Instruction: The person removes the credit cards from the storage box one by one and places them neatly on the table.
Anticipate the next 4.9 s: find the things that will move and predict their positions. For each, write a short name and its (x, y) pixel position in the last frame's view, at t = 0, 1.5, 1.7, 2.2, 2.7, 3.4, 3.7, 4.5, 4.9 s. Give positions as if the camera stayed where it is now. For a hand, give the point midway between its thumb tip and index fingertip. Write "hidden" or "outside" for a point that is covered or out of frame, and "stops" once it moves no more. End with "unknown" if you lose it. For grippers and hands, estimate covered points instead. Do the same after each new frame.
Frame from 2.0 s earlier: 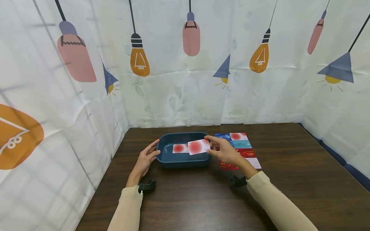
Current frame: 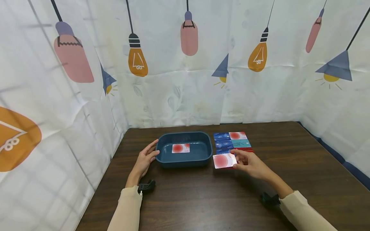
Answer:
white card with red circle: (225, 160) (231, 173) stops
right hand: (227, 161) (232, 173) (232, 174) (233, 177) (233, 177) (233, 179) (233, 178) (231, 171) (207, 157)

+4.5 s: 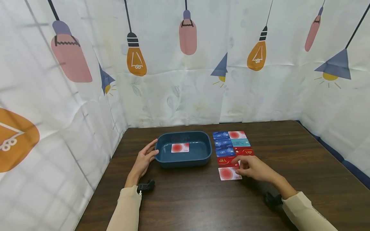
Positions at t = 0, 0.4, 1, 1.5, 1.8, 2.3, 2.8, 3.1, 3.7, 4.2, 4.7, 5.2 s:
white card with red circle: (180, 148) (180, 148) (180, 148) (180, 148) (180, 148) (179, 150) (179, 150) (179, 148) (179, 145) (180, 143) (180, 141) (184, 140)
right hand: (230, 170) (206, 157) (178, 147) (179, 148) (178, 149) (179, 150) (179, 153) (178, 151) (178, 147) (177, 143) (178, 140) (183, 138)

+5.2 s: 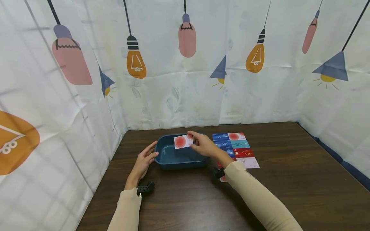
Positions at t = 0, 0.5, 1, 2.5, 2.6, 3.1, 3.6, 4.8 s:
white card with red circle: (184, 141) (191, 143) (199, 146) (234, 149) (237, 149) (245, 155) (248, 159) (253, 171)
right hand: (183, 140) (191, 142) (200, 146) (237, 150) (240, 150) (247, 155) (250, 158) (254, 169)

